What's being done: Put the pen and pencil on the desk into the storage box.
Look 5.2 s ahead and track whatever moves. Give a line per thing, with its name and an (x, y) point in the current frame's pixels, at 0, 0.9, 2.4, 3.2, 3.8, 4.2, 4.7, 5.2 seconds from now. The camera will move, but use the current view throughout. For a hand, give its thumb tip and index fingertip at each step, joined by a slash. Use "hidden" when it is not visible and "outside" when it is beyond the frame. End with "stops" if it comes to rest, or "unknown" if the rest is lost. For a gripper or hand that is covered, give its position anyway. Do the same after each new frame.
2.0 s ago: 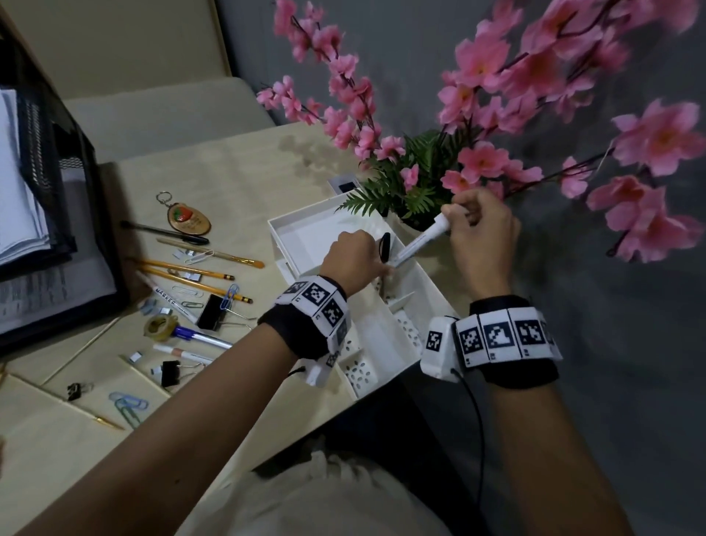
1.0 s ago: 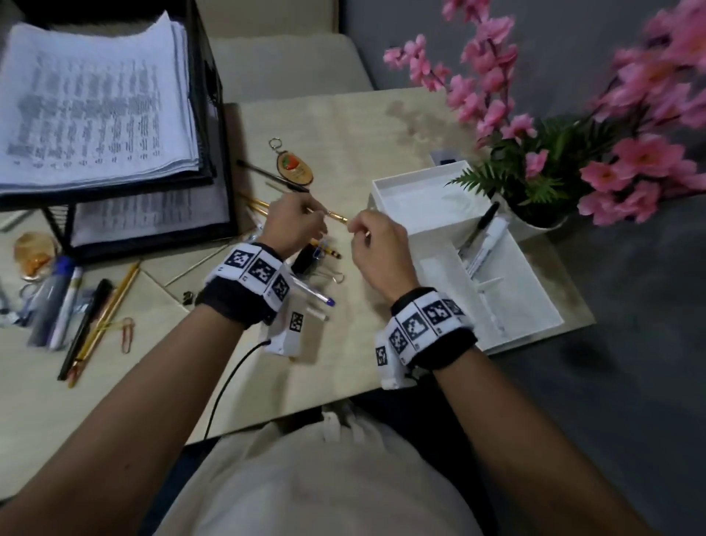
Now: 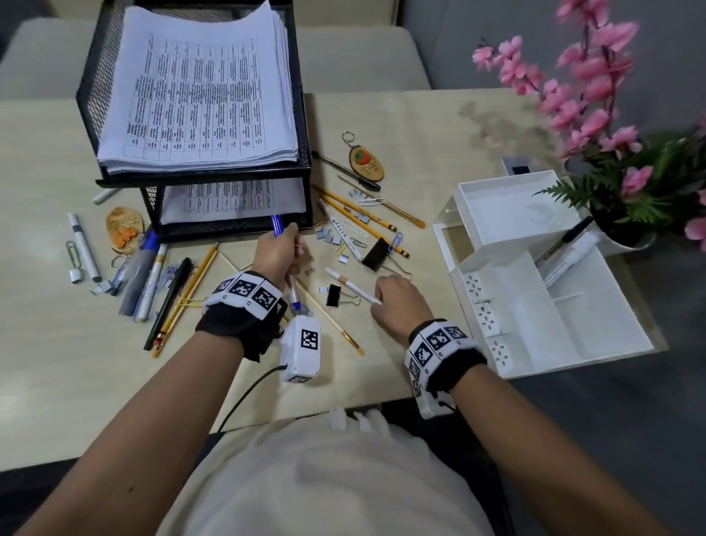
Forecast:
blue-capped pen: (285, 261) (282, 234) (549, 255) (538, 249) stops
white pen with orange band: (353, 286) (292, 245) (558, 256) (553, 252) stops
white pen with black lettering: (346, 240) (337, 228) (567, 267) (574, 261) stops
yellow pencil: (364, 227) (364, 227) hidden (350, 211) (311, 240) (319, 247) (300, 233) (348, 229)
yellow pencil: (355, 209) (355, 209) (355, 209) (355, 209) (347, 211) (343, 198) (308, 238) (352, 211)
slim black pen: (346, 171) (346, 171) (346, 171) (346, 171) (346, 171) (346, 171) (336, 164) (386, 170)
left hand: (294, 226)/(304, 242) (302, 225)/(299, 230) (542, 240)/(561, 198) (295, 222)/(311, 225) (294, 190)/(302, 189) (318, 194)/(330, 204) (289, 183)/(295, 183) (346, 173)/(360, 196)
right hand: (377, 303)/(378, 302) (346, 243)/(349, 243) (587, 265)/(570, 258) (388, 216)/(381, 215) (377, 223)/(373, 227) (365, 237)/(365, 235) (367, 173)/(363, 172) (403, 180)/(400, 175)

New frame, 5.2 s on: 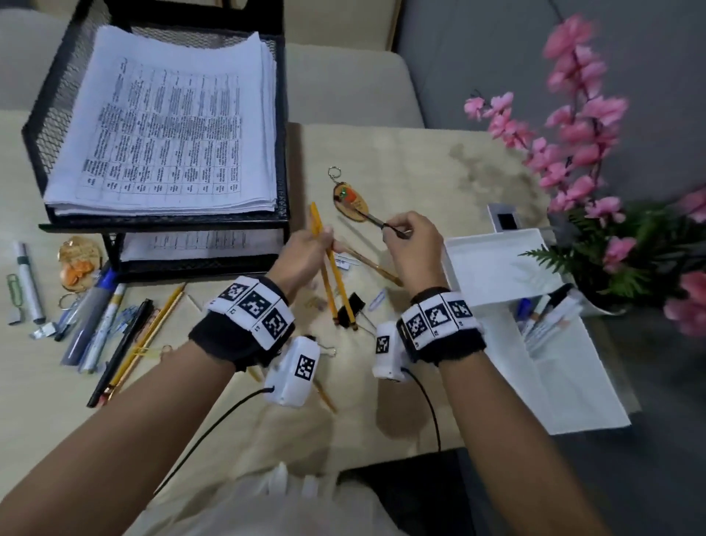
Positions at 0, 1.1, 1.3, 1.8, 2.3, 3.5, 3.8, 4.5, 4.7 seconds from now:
yellow pencil: (328, 287) (550, 343) (544, 318) stops
yellow pencil: (333, 265) (555, 344) (546, 317) stops
slim black pen: (373, 219) (568, 336) (567, 332) (560, 326) stops
wooden paintbrush with wide gold tip: (370, 263) (370, 263) (370, 263) (370, 263) (357, 253) (290, 349) (164, 311) (96, 317) (75, 312)
thin wooden paintbrush: (323, 395) (323, 395) (323, 395) (323, 395) (323, 395) (188, 332) (151, 315) (78, 309) (58, 308)
thin wooden paintbrush: (247, 295) (247, 295) (247, 295) (247, 295) (247, 295) (247, 295) (231, 303) (270, 298) (242, 303)
left hand: (330, 223)/(343, 250) (547, 300)/(569, 267) (546, 292)/(576, 258) (383, 234)/(386, 240) (288, 272)/(294, 279) (268, 343)/(284, 337) (169, 321)/(172, 329) (134, 318)/(146, 335) (124, 314)/(150, 311)
right hand: (389, 231)/(387, 225) (597, 329)/(590, 290) (605, 325)/(595, 291) (441, 228)/(425, 218) (388, 278)/(391, 273) (304, 341)/(299, 344) (255, 288)/(246, 286) (276, 324)/(293, 316) (256, 323)/(261, 324)

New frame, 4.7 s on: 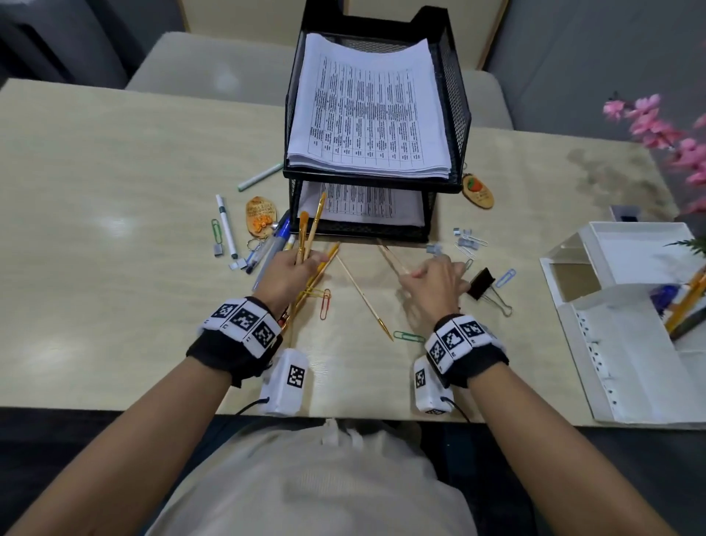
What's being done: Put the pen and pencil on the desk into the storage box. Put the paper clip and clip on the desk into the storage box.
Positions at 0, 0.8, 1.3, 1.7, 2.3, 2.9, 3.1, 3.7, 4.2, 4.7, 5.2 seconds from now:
wooden paintbrush with wide gold tip: (302, 238) (297, 227) (254, 222) (239, 239) (476, 222) outside outside outside stops
thin wooden paintbrush: (314, 224) (303, 205) (257, 202) (231, 217) (473, 208) outside outside outside stops
thin wooden paintbrush: (365, 297) (355, 284) (303, 277) (256, 271) (478, 237) (609, 314) (650, 339) outside stops
thin wooden paintbrush: (393, 261) (362, 279) (395, 268) (426, 257) (486, 236) (616, 317) (656, 342) outside stops
thin wooden paintbrush: (299, 302) (299, 302) (299, 302) (313, 300) (571, 254) outside outside outside outside stops
blue paper clip: (505, 277) (505, 277) (505, 277) (505, 277) (505, 277) (505, 277) (505, 277) (503, 279) (501, 281) (470, 277) (438, 273)
left hand: (317, 252)/(330, 254) (307, 229)/(324, 244) (266, 221)/(267, 251) (257, 235)/(267, 267) (500, 236)/(492, 242) outside outside (620, 265)/(627, 278) (391, 242)/(419, 249) (389, 246)/(405, 248) (401, 252)/(419, 255)
right hand: (405, 278)/(409, 280) (380, 294)/(383, 293) (318, 270)/(311, 275) (313, 323)/(312, 317) (559, 271)/(563, 262) outside outside outside (508, 275)/(513, 282) (496, 234)/(484, 232) (494, 246)/(489, 244)

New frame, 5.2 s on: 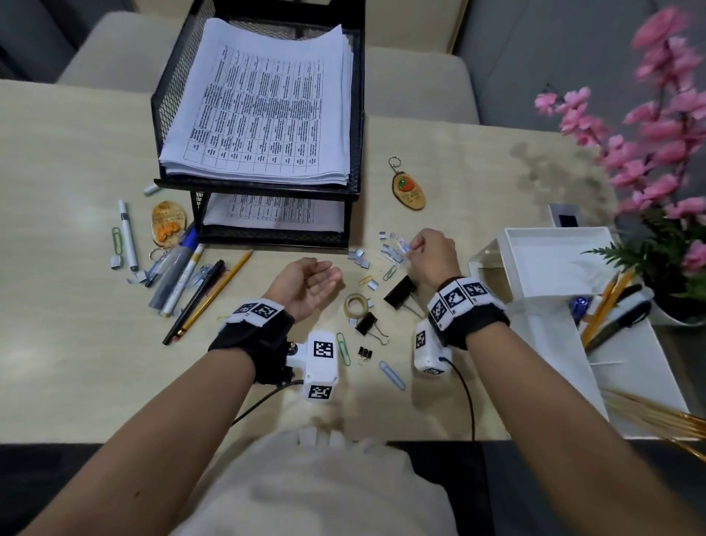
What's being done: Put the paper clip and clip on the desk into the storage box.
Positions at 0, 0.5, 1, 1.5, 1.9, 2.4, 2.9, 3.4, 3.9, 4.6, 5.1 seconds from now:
blue paper clip: (355, 282) (316, 279) (311, 275) (307, 284) (312, 293) (298, 293) (309, 308) (298, 327) (303, 335) hidden hidden
white paper clip: (402, 243) (358, 255) (313, 267) (305, 276) (310, 284) hidden hidden hidden hidden hidden hidden
silver paper clip: (389, 273) (390, 275) (390, 277) (389, 279) (373, 271) (341, 285) (308, 299) hidden hidden hidden hidden
small yellow paper clip: (365, 281) (365, 281) (365, 281) (365, 281) (365, 281) (339, 287) (313, 294) hidden hidden hidden hidden
green paper clip: (343, 349) (343, 349) (343, 349) (343, 349) (343, 349) (343, 349) (343, 349) (334, 346) (299, 332) hidden hidden
light blue paper clip: (392, 376) (392, 376) (392, 376) (392, 376) (392, 376) (392, 376) (392, 376) (392, 376) (384, 373) (199, 328) (171, 317)
left hand: (315, 261)/(330, 265) (318, 258)/(319, 269) (314, 249)/(319, 257) (307, 258)/(317, 266) (311, 265)/(326, 275) (301, 278)/(303, 286) (302, 283)/(323, 292) (306, 303)/(301, 315) (306, 314)/(311, 321) (207, 296)/(198, 314) (168, 278)/(164, 303)
right hand: (416, 252)/(411, 250) (389, 257)/(383, 261) (400, 270)/(408, 268) (403, 279)/(397, 278) (385, 275)/(377, 273) (375, 278)/(364, 278) (321, 288)/(318, 290) (341, 349)/(346, 334) (396, 378)/(391, 374) (247, 298)/(242, 300) (247, 319)/(245, 324)

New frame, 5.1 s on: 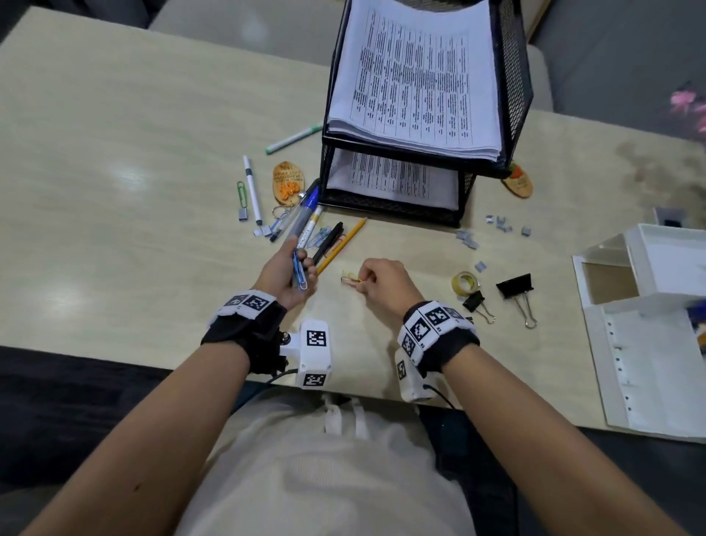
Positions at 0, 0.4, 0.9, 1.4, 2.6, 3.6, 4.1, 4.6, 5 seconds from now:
black capped pen: (328, 243) (328, 250) (328, 256) (322, 294) stops
yellow pencil with red eraser: (341, 245) (339, 260) (336, 277) (361, 314) stops
light blue paper clip: (299, 272) (306, 266) (278, 271) hidden hidden hidden hidden hidden hidden
red paper clip: (351, 281) (305, 252) hidden hidden (277, 252) (240, 274) (250, 272) hidden hidden
large yellow paper clip: (350, 276) (301, 249) hidden hidden hidden hidden (242, 272) (261, 266) hidden
light blue paper clip: (319, 238) (319, 238) (319, 238) (319, 238) (319, 238) (319, 238) (299, 259) (304, 263) (292, 272)
left hand: (295, 235)/(298, 257) (293, 233)/(315, 239) (280, 230)/(280, 249) (281, 228)/(286, 240) (269, 224)/(285, 232) (235, 250)/(244, 261) (242, 249)/(251, 253) (258, 246)/(267, 248) (276, 244)/(290, 248)
right hand: (362, 283)/(361, 287) (318, 226)/(317, 234) (363, 251)/(351, 248) (345, 249)/(337, 245) (328, 199)/(323, 202) (312, 224)/(323, 216) (313, 244)/(301, 241) (313, 255)/(308, 250) (317, 213)/(312, 222)

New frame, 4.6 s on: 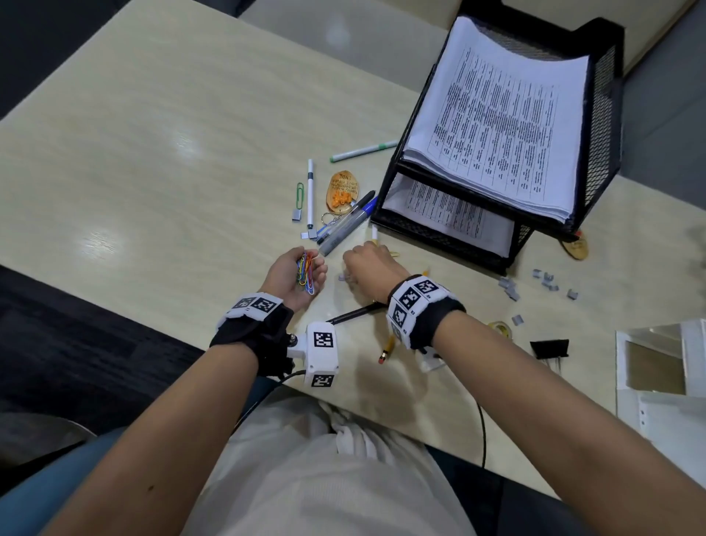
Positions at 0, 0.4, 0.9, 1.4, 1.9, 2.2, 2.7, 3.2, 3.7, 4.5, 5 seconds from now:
gray marker with blue cap: (347, 227) (347, 227) (347, 227) (349, 228) (365, 214) stops
light blue paper clip: (344, 276) (337, 284) (286, 272) (231, 243) (232, 235) (229, 233) (228, 207) hidden hidden hidden hidden
green paper clip: (299, 196) (299, 196) (299, 196) (299, 196) (299, 196) (299, 196) (295, 197) (290, 198) (463, 287) hidden hidden
left hand: (304, 249)/(313, 254) (321, 251)/(336, 259) (281, 235)/(291, 249) (245, 221)/(253, 224) (252, 218)/(260, 222) (248, 215)/(256, 218) (242, 194)/(254, 200) (234, 196)/(233, 207) (409, 250)/(421, 256) (688, 487)/outside (669, 413)/(700, 447)
right hand: (355, 270)/(350, 264) (370, 233)/(363, 240) (394, 259)/(392, 264) (331, 224)/(326, 229) (336, 230)/(328, 235) (315, 209)/(309, 212) (263, 183)/(263, 189) (301, 199)/(307, 200) (475, 292)/(465, 286) outside/(685, 518) outside

